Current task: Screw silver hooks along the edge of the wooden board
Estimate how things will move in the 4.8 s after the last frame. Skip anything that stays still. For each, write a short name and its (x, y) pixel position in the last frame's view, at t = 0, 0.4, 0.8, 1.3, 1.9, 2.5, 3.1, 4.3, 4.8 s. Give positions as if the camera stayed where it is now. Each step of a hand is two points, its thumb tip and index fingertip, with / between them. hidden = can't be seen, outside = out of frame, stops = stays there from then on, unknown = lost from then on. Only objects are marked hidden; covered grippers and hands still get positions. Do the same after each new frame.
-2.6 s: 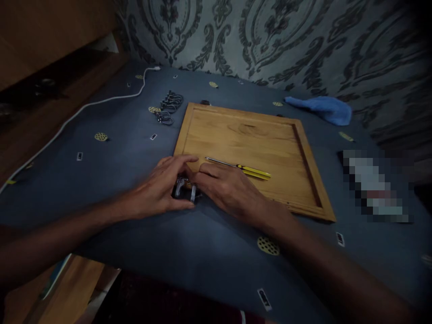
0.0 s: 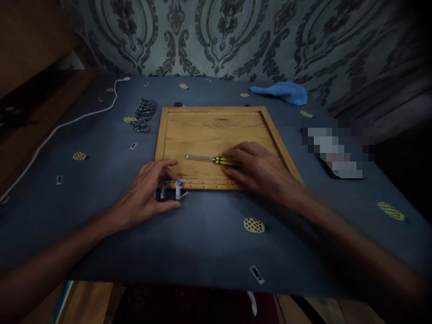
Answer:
yellow and black screwdriver: (219, 160) (223, 163) (245, 152) (232, 162) (227, 167) (210, 160) (173, 150) (181, 153) (183, 154)
right hand: (226, 167)/(220, 160) (235, 167)/(234, 168) (245, 141)/(254, 144) (215, 159)/(219, 164) (208, 168)/(212, 169) (186, 167)/(196, 169) (150, 161)/(181, 162) (163, 160)/(181, 157) (161, 164)/(186, 164)

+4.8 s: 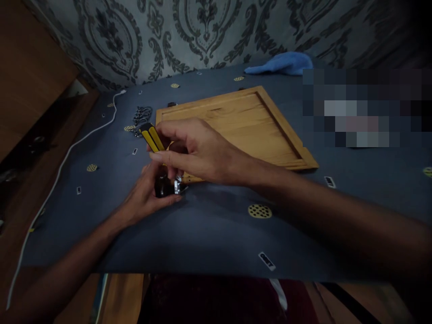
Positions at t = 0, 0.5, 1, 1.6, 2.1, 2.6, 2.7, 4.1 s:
yellow and black screwdriver: (159, 148) (163, 140) (164, 143) (159, 145) (159, 145) (159, 146) (160, 148) (164, 144)
right hand: (144, 161)/(167, 157) (150, 147)/(165, 149) (153, 148)/(169, 150) (151, 151)/(165, 148) (151, 151)/(159, 151) (150, 155)/(162, 154) (147, 156)/(164, 151) (149, 147)/(170, 144)

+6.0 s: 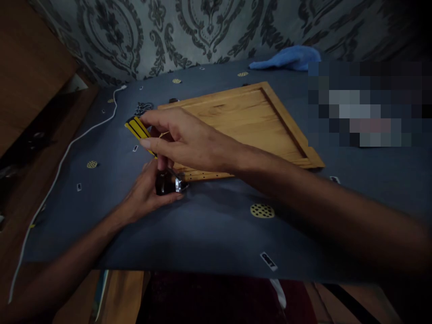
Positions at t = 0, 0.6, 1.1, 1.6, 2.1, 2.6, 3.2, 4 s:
yellow and black screwdriver: (148, 142) (148, 142) (151, 135) (154, 136) (155, 139) (160, 147) (161, 146) (168, 140)
right hand: (139, 145)/(150, 146) (138, 150)/(155, 146) (142, 132)/(158, 131) (145, 135)/(162, 134) (145, 140)/(162, 135) (144, 152)/(166, 149) (144, 146)/(170, 151) (147, 140)/(177, 145)

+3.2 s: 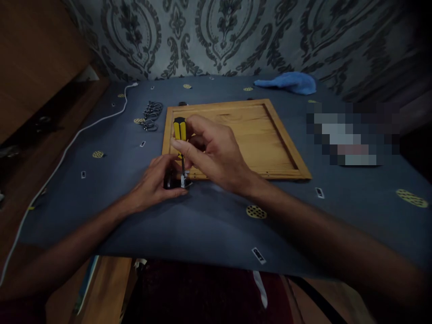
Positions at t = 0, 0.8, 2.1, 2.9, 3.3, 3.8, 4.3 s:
yellow and black screwdriver: (181, 142) (188, 138) (200, 139) (168, 134) (176, 138) (179, 141) (181, 144)
left hand: (188, 190)/(182, 164) (188, 190)/(184, 160) (213, 152)/(208, 136) (161, 113)/(153, 95) (173, 125)/(171, 106) (174, 133)/(183, 110) (192, 149)/(194, 110)
right hand: (167, 141)/(188, 148) (172, 136)/(194, 144) (181, 148)/(205, 153) (191, 196)/(181, 182) (191, 192)/(181, 181) stops

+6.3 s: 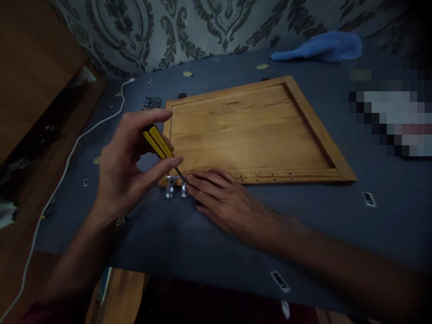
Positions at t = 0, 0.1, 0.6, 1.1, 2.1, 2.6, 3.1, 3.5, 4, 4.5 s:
yellow and black screwdriver: (164, 151) (163, 150) (158, 144) (162, 148) (167, 153) (167, 154) (145, 141) (161, 148) (167, 152) (165, 152)
left hand: (185, 169)/(171, 112) (186, 168)/(173, 115) (178, 157)/(164, 105) (179, 156)/(175, 110) (189, 171)/(176, 110) (188, 175)/(179, 112) (165, 152)/(143, 91) (186, 175)/(175, 114) (188, 176)/(174, 117) (183, 177)/(184, 116)

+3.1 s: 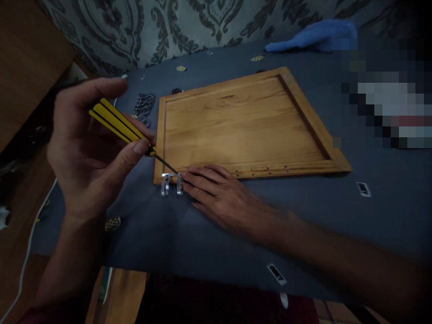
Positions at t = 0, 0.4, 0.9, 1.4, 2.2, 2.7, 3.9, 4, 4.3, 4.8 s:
yellow and black screwdriver: (132, 136) (149, 143) (156, 147) (154, 147) (156, 146) (165, 149) (137, 142) (133, 139) (149, 145) (155, 149)
left hand: (155, 147)/(125, 81) (178, 171)/(159, 105) (179, 171)/(161, 109) (176, 173)/(169, 107) (173, 158)/(169, 111) (172, 159)/(172, 140) (158, 145)/(135, 90) (155, 144)/(129, 91) (173, 158)/(164, 106) (174, 159)/(168, 110)

